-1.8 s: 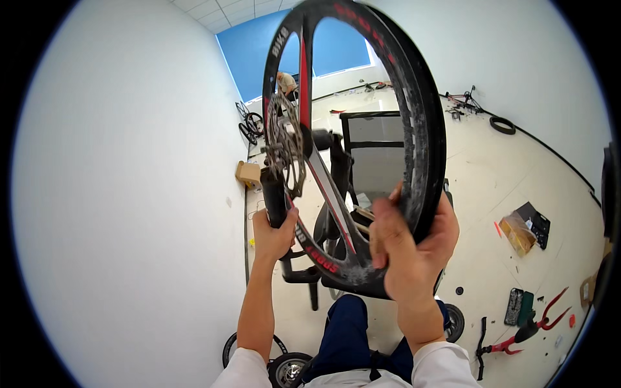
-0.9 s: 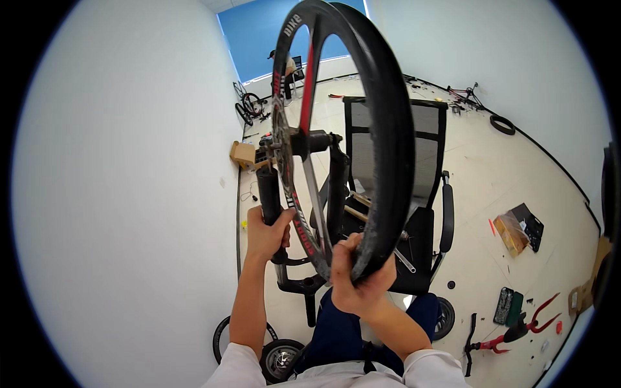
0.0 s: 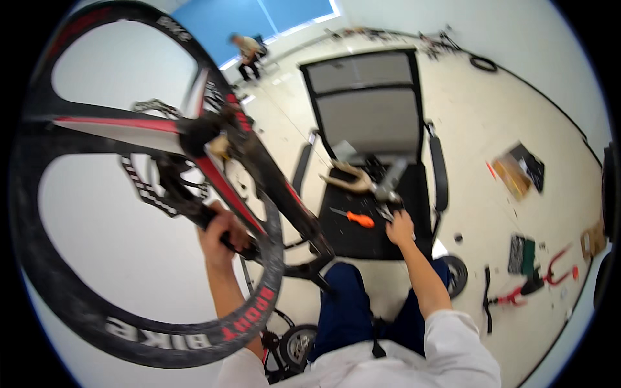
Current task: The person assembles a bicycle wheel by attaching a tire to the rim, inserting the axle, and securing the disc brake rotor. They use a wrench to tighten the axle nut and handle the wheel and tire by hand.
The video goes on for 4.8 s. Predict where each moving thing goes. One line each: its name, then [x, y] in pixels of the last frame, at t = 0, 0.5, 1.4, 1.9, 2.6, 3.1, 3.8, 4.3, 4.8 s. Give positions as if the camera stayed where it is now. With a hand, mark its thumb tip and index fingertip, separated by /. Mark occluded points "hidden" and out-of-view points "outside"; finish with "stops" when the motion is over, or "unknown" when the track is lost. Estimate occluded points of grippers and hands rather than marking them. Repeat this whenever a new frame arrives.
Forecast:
black three-spoke wheel with brake rotor: [186, 138] [205, 145] [211, 139] [219, 144] [229, 142] [218, 136] [224, 126] [219, 133] [228, 129]
black bicycle fork: [267, 213] [262, 221] [256, 236] [257, 239] [285, 216] [304, 200] [301, 198] [293, 206] [295, 210]
silver adjustable wrench: [392, 219] [397, 216] [268, 106] [264, 112] [283, 99] [277, 103] [288, 103] [316, 85] [282, 92]
small dark axle nut: [251, 129] [251, 129] hidden hidden hidden [256, 114] [255, 106] [251, 112] [260, 113]
left hand: [224, 215]/[223, 221] [234, 217]/[228, 227] [243, 221]/[239, 235] [248, 230]/[246, 240] [245, 226]/[242, 214] [245, 218]/[243, 213] [254, 210]/[245, 218] [231, 226]/[243, 217] [257, 216]/[248, 224]
right hand: [388, 221]/[395, 214] [396, 223]/[400, 214] [273, 99]/[287, 93] [258, 115]/[271, 103] [246, 132]/[252, 120] [255, 117]/[264, 109] [258, 101]/[279, 120] [270, 106]/[309, 113] [259, 114]/[274, 116]

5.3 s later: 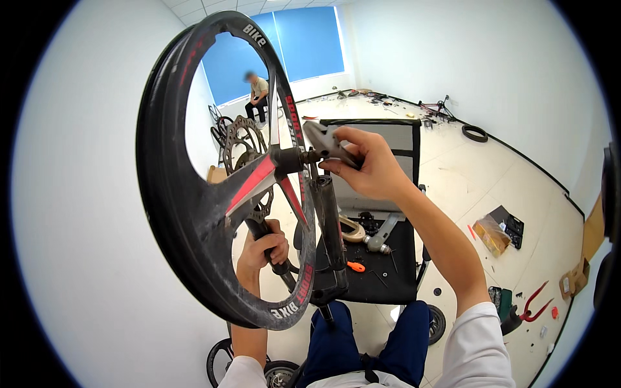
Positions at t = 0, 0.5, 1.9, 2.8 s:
silver adjustable wrench: [342, 153] [357, 149] [348, 145] [349, 144]
right hand: [324, 166]/[325, 146] [331, 157]/[344, 159] [318, 137]/[327, 153] [318, 139]/[325, 148]

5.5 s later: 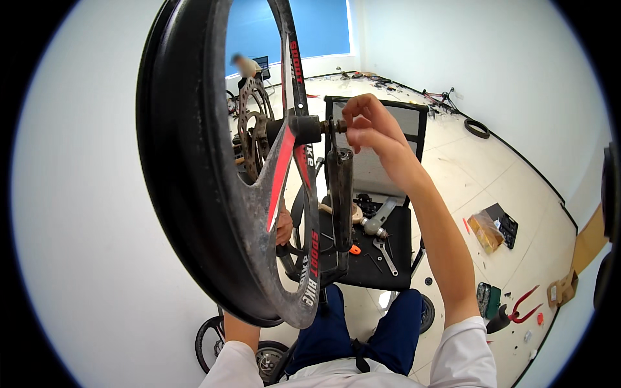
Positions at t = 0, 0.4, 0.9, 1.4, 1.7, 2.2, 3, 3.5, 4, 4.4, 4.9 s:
black three-spoke wheel with brake rotor: hidden [288, 131] [287, 132] [289, 130] [289, 128] [293, 127] [276, 123] [285, 133] [307, 125] [327, 120] [420, 12]
black bicycle fork: hidden [328, 218] [325, 217] [326, 217] [324, 217] [324, 216] [315, 222] [311, 215] [313, 205] [322, 211] [339, 223]
small dark axle nut: [342, 126] [342, 126] [339, 126] [338, 125] [341, 124] [348, 124] [368, 114] hidden hidden hidden hidden
right hand: [351, 109]/[348, 129] [352, 113]/[348, 117] [340, 124]/[341, 126] [340, 123]/[344, 122] [346, 119]/[348, 116] [349, 127]/[350, 115] [367, 129]/[379, 124] [377, 254]/[384, 249] [403, 259]/[391, 200] [429, 217]/[429, 224] [568, 169]/[556, 188]

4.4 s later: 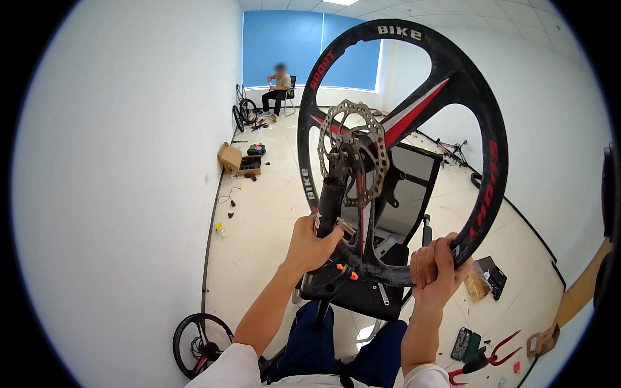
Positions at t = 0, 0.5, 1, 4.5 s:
black three-spoke wheel with brake rotor: [369, 151] [459, 79] [554, 179] [443, 321]
black bicycle fork: [344, 228] [358, 241] [339, 237] [335, 219]
left hand: [339, 229]/[333, 236] [347, 239]/[340, 245] [338, 202]/[330, 209] [343, 197]/[346, 197]
right hand: [440, 240]/[440, 245] [549, 210]/[538, 222] [576, 294]/[568, 302] [418, 324]/[420, 326]

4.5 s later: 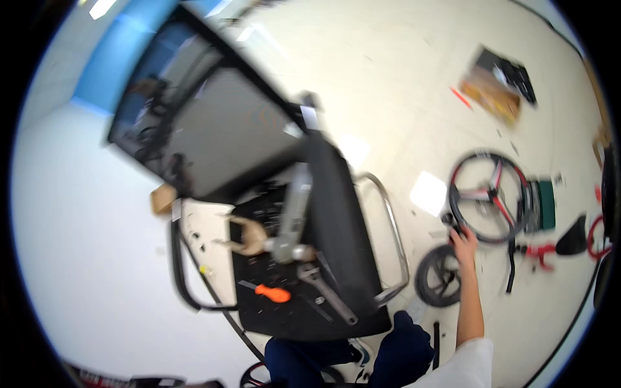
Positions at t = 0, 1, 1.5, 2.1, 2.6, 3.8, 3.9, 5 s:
black bicycle fork: [126, 380] outside outside hidden hidden outside outside outside

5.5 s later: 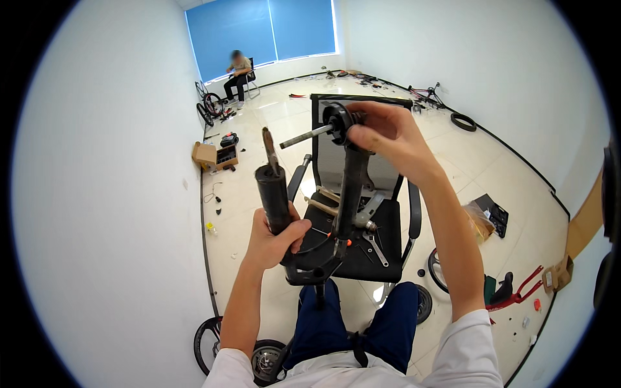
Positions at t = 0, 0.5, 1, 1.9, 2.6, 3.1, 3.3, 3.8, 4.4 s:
black bicycle fork: [316, 213] [324, 210] [324, 209] [309, 209] [322, 203] [328, 204] [322, 204] [308, 208] [306, 216]
metal axle with black round cap: [330, 126] [350, 127] [349, 122] [327, 119] [343, 111] [337, 111] [328, 111] [307, 118] [309, 125]
left hand: [308, 221]/[297, 229] [316, 221]/[304, 227] [319, 138]/[312, 125] [286, 129]/[285, 130] [305, 120]/[303, 119] [309, 115]/[307, 113] [296, 118]/[297, 116] [276, 123]/[277, 123] [283, 135]/[278, 130]
right hand: [349, 126]/[343, 113] [358, 120]/[337, 108] [366, 104]/[344, 107] [356, 120]/[351, 107] [364, 111]/[357, 102] [354, 107]/[348, 104] [358, 108]/[348, 103] [346, 113]/[338, 102] [355, 115]/[344, 109]

